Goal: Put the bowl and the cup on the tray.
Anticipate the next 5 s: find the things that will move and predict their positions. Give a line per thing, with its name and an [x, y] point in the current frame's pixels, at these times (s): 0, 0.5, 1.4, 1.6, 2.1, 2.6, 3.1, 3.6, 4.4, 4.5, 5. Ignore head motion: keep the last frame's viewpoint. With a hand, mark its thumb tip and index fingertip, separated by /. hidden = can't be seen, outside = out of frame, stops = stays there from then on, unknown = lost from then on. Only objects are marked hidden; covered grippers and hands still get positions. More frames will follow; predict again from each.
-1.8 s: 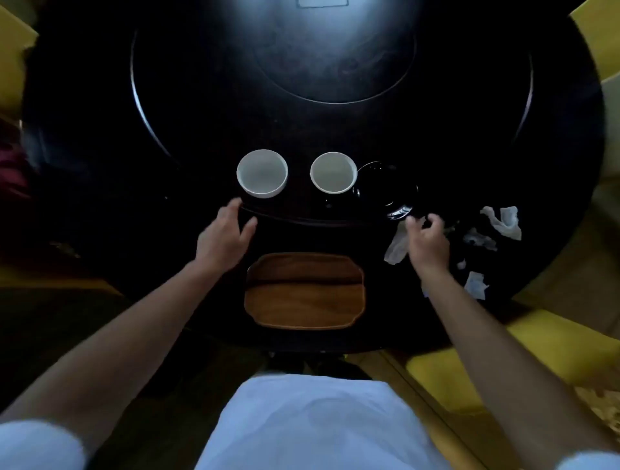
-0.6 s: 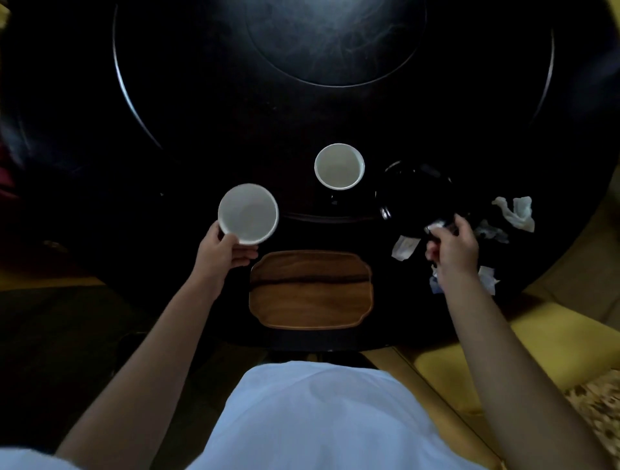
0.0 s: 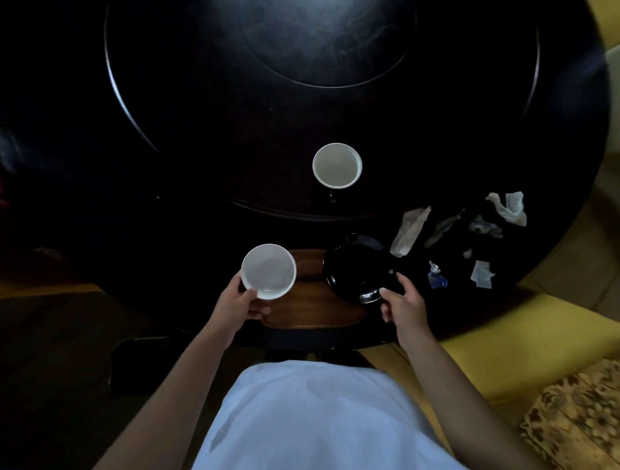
black saucer: [359, 269] [348, 275] [343, 270] stops
black cup with white inside: [337, 168] [337, 168] [337, 168] [337, 168] [337, 168] [340, 169] [350, 171] [356, 252] [349, 273] stops
left hand: [256, 289]/[253, 272] [263, 285]/[258, 268] [241, 265]/[228, 255] [249, 221]/[237, 200] [283, 155]/[277, 133] [285, 167]/[277, 142] [288, 167]/[280, 143] stops
right hand: [382, 291]/[394, 271] [371, 293]/[378, 281] [390, 274]/[396, 276] [377, 231]/[375, 233] [335, 199]/[333, 204] [336, 199]/[334, 203] [353, 197]/[347, 206] [362, 287]/[357, 292] [349, 308]/[347, 312] stops

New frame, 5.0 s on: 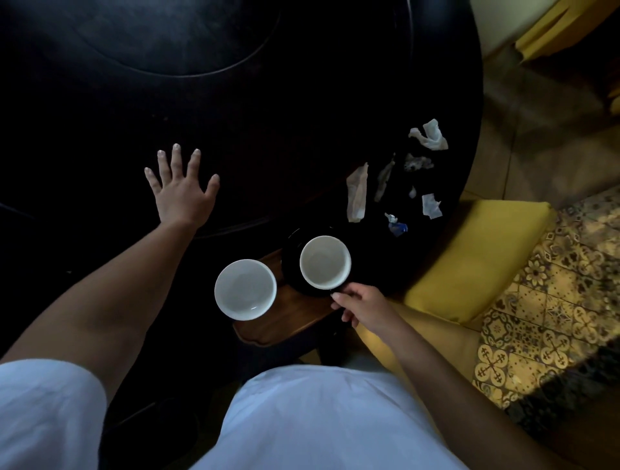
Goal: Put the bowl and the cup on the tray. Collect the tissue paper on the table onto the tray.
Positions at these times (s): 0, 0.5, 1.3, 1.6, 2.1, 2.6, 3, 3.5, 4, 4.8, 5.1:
long tissue piece: [356, 193] [356, 193] [362, 178] [368, 182] [389, 220] [406, 231] [411, 258] [400, 241] [396, 232] [403, 226] [407, 228]
small square tissue piece: [431, 205] [431, 205] [428, 209] [431, 210] [449, 222] [486, 231] [481, 191] [442, 194] [433, 185] hidden hidden
left hand: [215, 178]/[193, 153] [334, 195]/[331, 159] [360, 207]/[362, 189] [366, 197]/[368, 200] [379, 203]/[377, 212] [398, 225]/[405, 233] [400, 216]/[396, 220] [409, 227]/[383, 217] [402, 221]/[387, 214] [405, 225]/[399, 215] [415, 218]/[400, 212]
right hand: [335, 296]/[337, 300] [437, 223]/[438, 205] [428, 215]/[427, 200] [429, 214]/[430, 216] [449, 219]/[450, 231] [486, 225]/[479, 236] [478, 190]/[475, 195] [439, 196]/[443, 195] [429, 186]/[431, 188] [438, 150]/[444, 149] [438, 145]/[441, 141]

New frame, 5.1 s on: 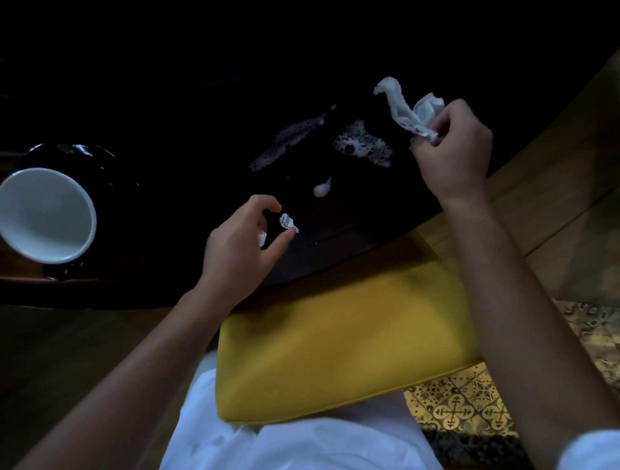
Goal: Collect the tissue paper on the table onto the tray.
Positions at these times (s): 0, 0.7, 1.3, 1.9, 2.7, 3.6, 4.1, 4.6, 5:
long tissue piece: [262, 238] [230, 241] [55, 344] [14, 309] outside outside outside outside outside
small square tissue piece: hidden [391, 174] [170, 268] [124, 331] outside outside outside outside [3, 227]
large twisted white tissue: [414, 112] [392, 147] [161, 233] [123, 302] outside [6, 237] [8, 244] [0, 255] [0, 266]
small silver foil scrap: [288, 223] [247, 236] hidden hidden hidden hidden hidden hidden hidden
left hand: [290, 230]/[274, 207] [248, 231]/[247, 230] [29, 302]/[56, 319] outside outside outside outside outside outside
right hand: [422, 134]/[434, 131] [401, 161]/[408, 154] [163, 258]/[176, 253] [119, 318]/[121, 304] outside [1, 273]/[8, 236] outside/[4, 230] outside/[1, 246] outside/[8, 255]

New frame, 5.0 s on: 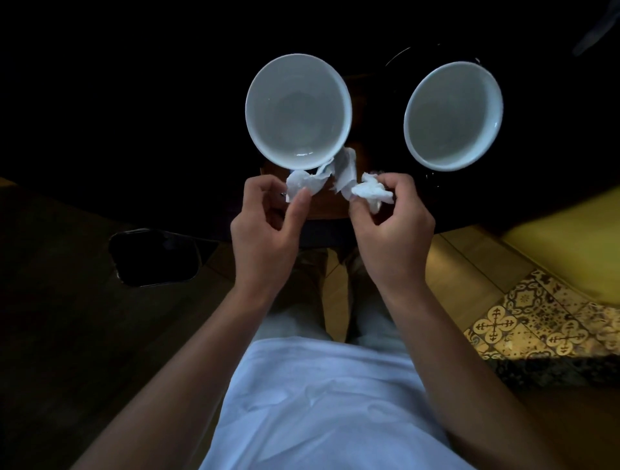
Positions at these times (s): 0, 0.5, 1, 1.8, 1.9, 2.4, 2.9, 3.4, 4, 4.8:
long tissue piece: [307, 181] [328, 197] stops
large twisted white tissue: [371, 192] [386, 202] [396, 194] outside outside outside outside outside outside outside
small silver foil scrap: hidden hidden [288, 190] [308, 192] [308, 192] hidden hidden hidden hidden hidden
left hand: [303, 191]/[285, 188] [305, 189]/[296, 193] [305, 187]/[288, 184] outside outside outside outside outside outside outside
right hand: [357, 194]/[375, 180] [386, 208]/[395, 194] [390, 210]/[403, 193] outside outside outside outside outside outside outside

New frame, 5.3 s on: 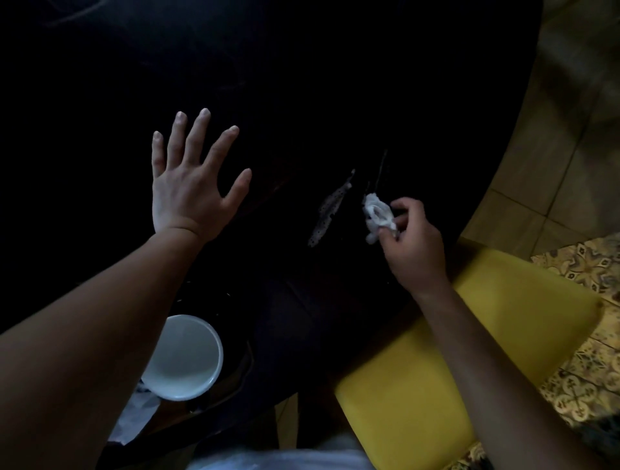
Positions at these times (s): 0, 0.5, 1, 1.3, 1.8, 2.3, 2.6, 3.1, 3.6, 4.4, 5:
large twisted white tissue: [379, 216] [377, 179] [390, 155] [382, 168] [380, 188] [362, 227] [369, 175] [352, 230] [349, 186] [336, 210] [328, 184]
right hand: [384, 225]/[392, 207] [387, 185]/[385, 177] [402, 158]/[397, 153] [393, 170]/[390, 165] [391, 192]/[388, 187] [373, 235]/[370, 232] [381, 179]/[378, 171] [364, 234]/[358, 225] [360, 188]/[354, 180] [347, 214]/[343, 205] [338, 190]/[331, 181]

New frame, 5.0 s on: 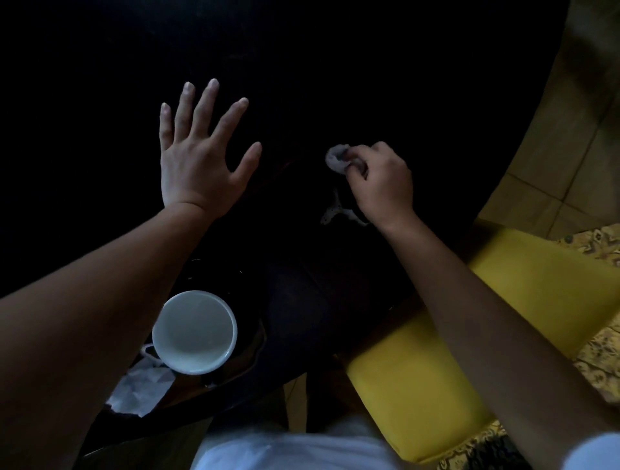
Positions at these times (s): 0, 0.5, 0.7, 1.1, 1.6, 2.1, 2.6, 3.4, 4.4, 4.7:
large twisted white tissue: [342, 160] [342, 162] [330, 177] [374, 178] [401, 222] [424, 235] [357, 231] [360, 226] [346, 214] [315, 246]
right hand: [352, 165]/[344, 157] [351, 164]/[345, 152] [341, 184]/[331, 174] [384, 184]/[381, 173] [407, 234]/[408, 228] [426, 240]/[430, 238] [364, 237]/[367, 233] [363, 237]/[364, 232] [352, 230]/[349, 223] [325, 258]/[321, 252]

